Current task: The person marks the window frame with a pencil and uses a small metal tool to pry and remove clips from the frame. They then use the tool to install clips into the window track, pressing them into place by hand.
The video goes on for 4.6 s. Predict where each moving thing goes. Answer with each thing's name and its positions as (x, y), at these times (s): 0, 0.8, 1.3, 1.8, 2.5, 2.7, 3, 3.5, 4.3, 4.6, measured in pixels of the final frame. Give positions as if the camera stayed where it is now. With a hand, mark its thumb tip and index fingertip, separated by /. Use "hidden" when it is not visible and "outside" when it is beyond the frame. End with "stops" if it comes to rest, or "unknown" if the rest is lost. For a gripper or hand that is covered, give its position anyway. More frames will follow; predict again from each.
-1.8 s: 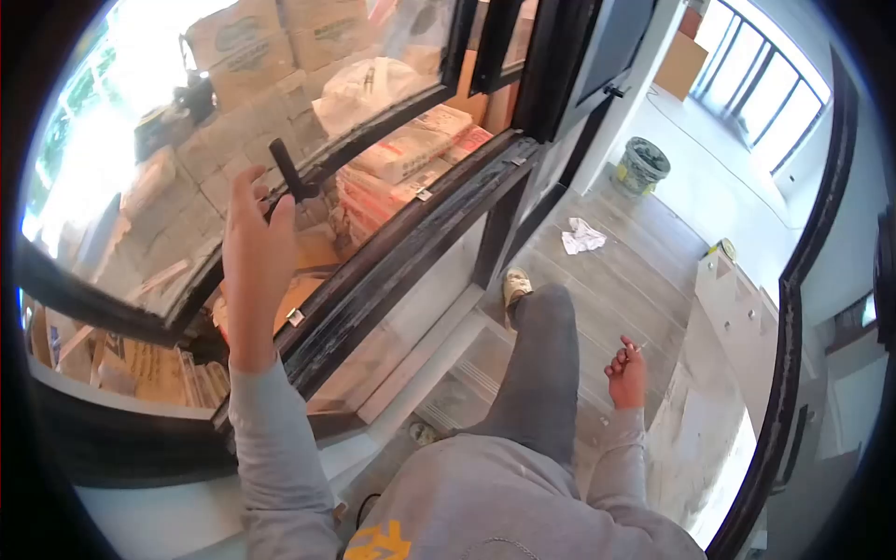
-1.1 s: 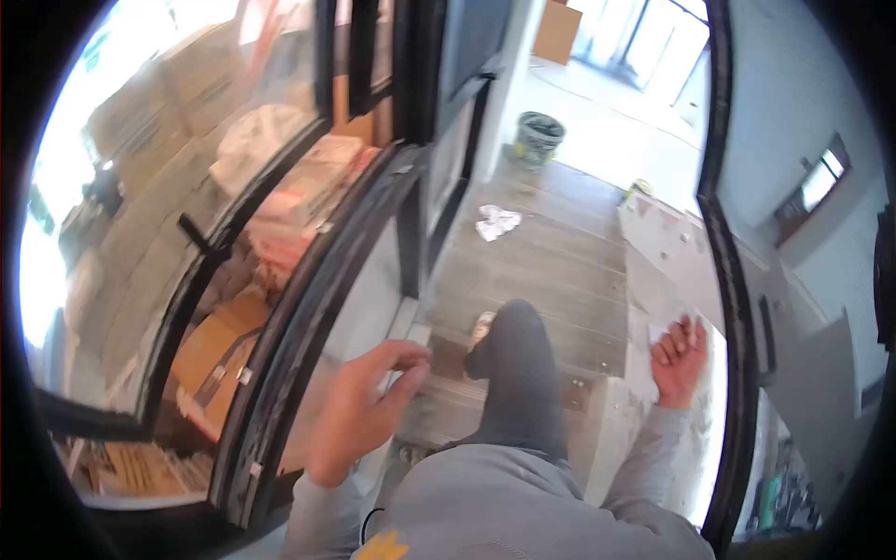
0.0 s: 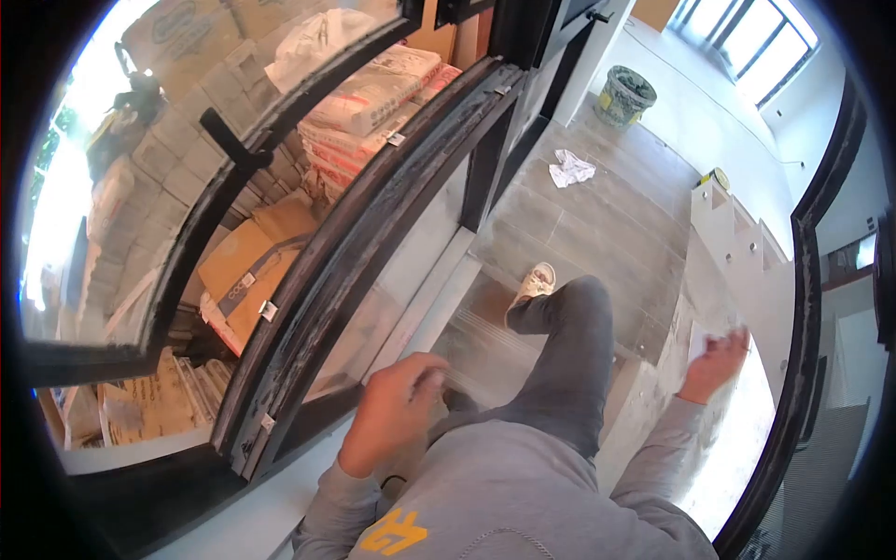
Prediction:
yellow pencil: (416, 388) hidden hidden (458, 366) (452, 395) (492, 446) (554, 499) (642, 545) outside outside
black-framed mesh screen sash: (844, 378) (856, 349) (861, 334) (797, 174) (419, 231) (471, 274) (404, 304) hidden hidden hidden

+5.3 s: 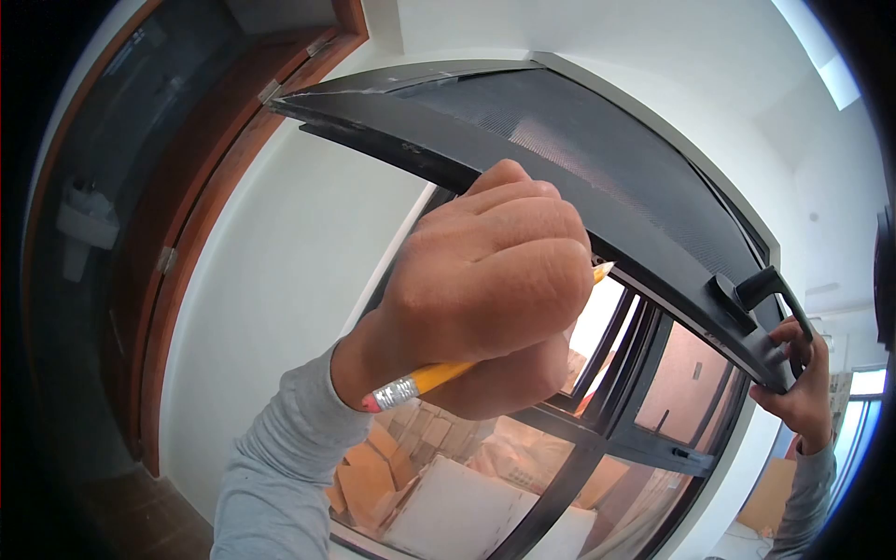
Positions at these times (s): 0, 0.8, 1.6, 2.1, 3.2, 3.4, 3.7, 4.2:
yellow pencil: (462, 358) (469, 289) (443, 329) (481, 367) (722, 479) (745, 485) (735, 480) (678, 507)
black-framed mesh screen sash: (588, 154) (575, 219) (545, 248) (570, 278) (726, 379) (742, 378) (725, 362) (711, 333)
left hand: (562, 310)/(574, 296) (515, 315)/(516, 318) (479, 351)/(476, 348) (499, 370)/(488, 355) (720, 511)/(725, 489) (740, 513)/(751, 491) (733, 496)/(747, 467) (703, 494)/(730, 453)
right hand: (755, 402)/(791, 314) (700, 423)/(722, 371) (663, 439)/(687, 382) (669, 426)/(675, 386) (756, 374)/(733, 355) (762, 369)/(739, 352) (758, 360)/(739, 348) (743, 349)/(733, 360)

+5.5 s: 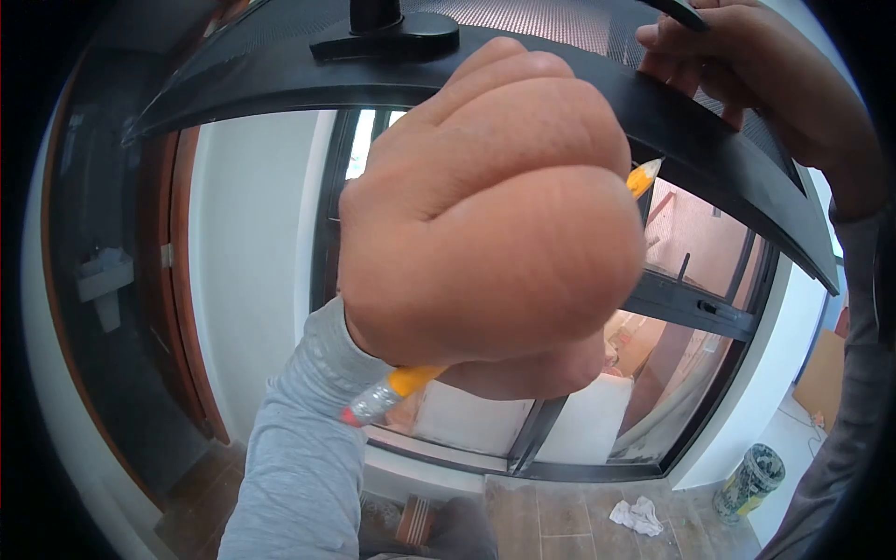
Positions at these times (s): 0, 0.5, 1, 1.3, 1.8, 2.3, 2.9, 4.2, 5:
yellow pencil: (417, 375) (453, 274) (466, 315) (468, 313) (473, 306) (429, 280) (478, 279) (489, 281) (348, 238)
black-framed mesh screen sash: (546, 28) (502, 63) (504, 125) (509, 136) (511, 151) (491, 197) (481, 238) (481, 239) (441, 191)
left hand: (610, 312)/(630, 202) (511, 278)/(515, 265) (506, 305)/(512, 294) (506, 303)/(515, 291) (510, 299)/(513, 291) (442, 279)/(449, 261) (492, 278)/(492, 273) (500, 274)/(501, 271) (363, 238)/(363, 235)
right hand: (642, 39)/(656, 82) (606, 142)/(600, 159) (576, 197)/(583, 218) (574, 200)/(585, 224) (567, 221)/(579, 231) (530, 248)/(534, 238) (525, 247)/(531, 241) (524, 245)/(528, 244) (549, 237)/(551, 230)

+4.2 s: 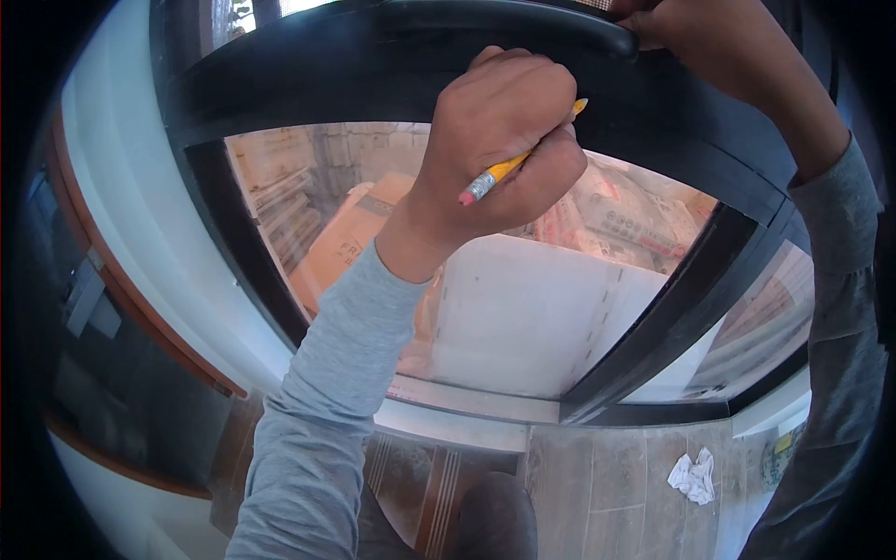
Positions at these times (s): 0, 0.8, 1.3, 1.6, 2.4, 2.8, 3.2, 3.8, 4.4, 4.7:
yellow pencil: (518, 158) (163, 159) (229, 139) (232, 139) (235, 137) (199, 168) (82, 279) (120, 198) (158, 145) (174, 127)
black-framed mesh screen sash: (469, 25) outside outside outside outside outside outside hidden hidden hidden
left hand: (556, 135)/(557, 126) (184, 143)/(181, 137) (238, 122)/(237, 122) (243, 122)/(242, 119) (246, 123)/(249, 113) (209, 157)/(217, 152) (69, 256)/(84, 199) unknown
right hand: (629, 43)/(643, 38) (673, 42)/(680, 23) (657, 25)/(642, 22) (660, 24)/(645, 21) (653, 23)/(641, 24) (661, 38)/(663, 20) unknown

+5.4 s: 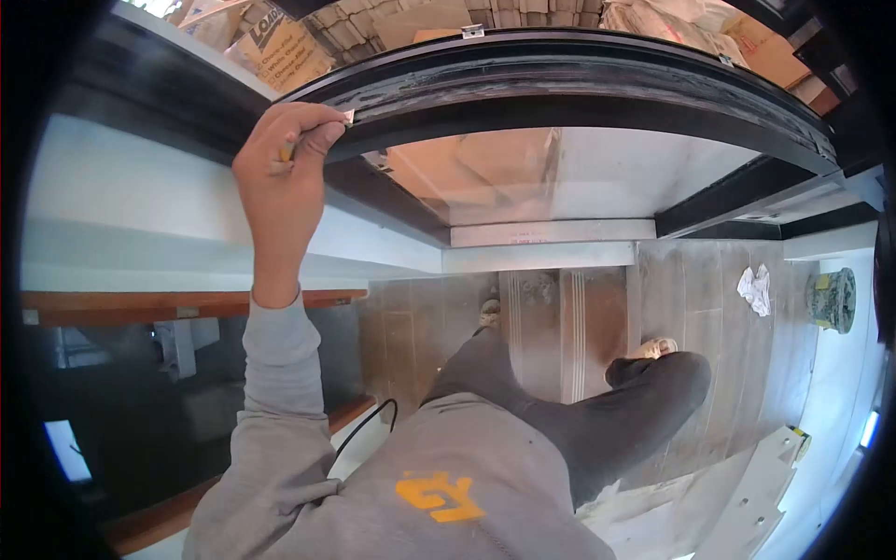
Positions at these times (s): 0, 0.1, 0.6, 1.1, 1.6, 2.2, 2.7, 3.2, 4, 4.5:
yellow pencil: (287, 151) (296, 158) (466, 89) (457, 83) (448, 93) (438, 104) (440, 78) (435, 78) (446, 93) hidden
small silver metal clip: (349, 118) (351, 115) (501, 88) (506, 84) (505, 88) (503, 94) (507, 84) (508, 83) (505, 85) hidden
small thin metal tool: hidden hidden hidden (633, 321) hidden hidden (593, 291) (601, 291) hidden hidden
left hand: (340, 123)/(340, 118) (343, 124)/(342, 119) (473, 91)/(479, 81) (484, 90)/(487, 78) (466, 91)/(466, 64) (474, 95)/(476, 88) (505, 106)/(502, 92) (497, 94)/(491, 78) (486, 93)/(484, 89) unknown
right hand: (766, 521)/(768, 514) (758, 544)/(761, 536) (763, 512)/(767, 500) (671, 300)/(641, 291) (703, 543)/(704, 538) (732, 414)/(725, 403) (601, 272)/(585, 281) (607, 277)/(590, 286) outside unknown

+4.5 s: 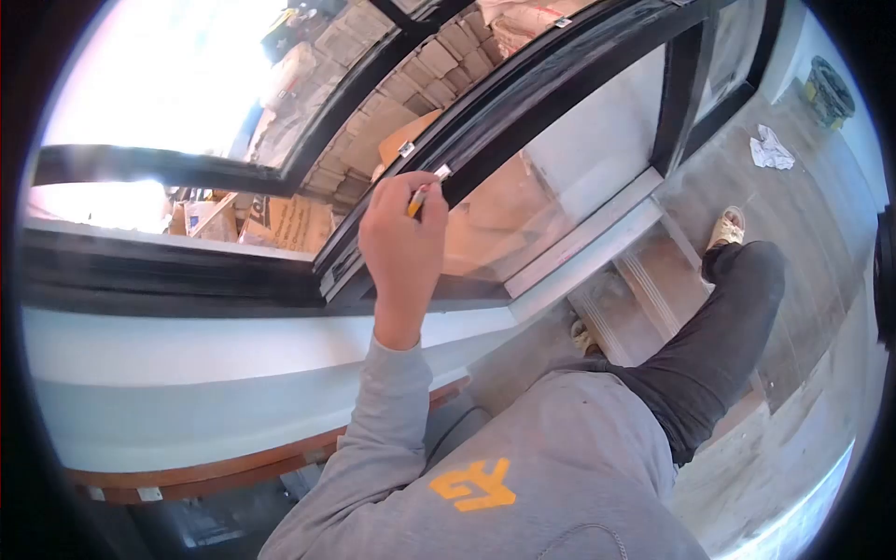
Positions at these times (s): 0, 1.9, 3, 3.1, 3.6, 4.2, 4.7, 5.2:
yellow pencil: hidden hidden hidden hidden hidden (398, 259) (432, 181) (428, 174)

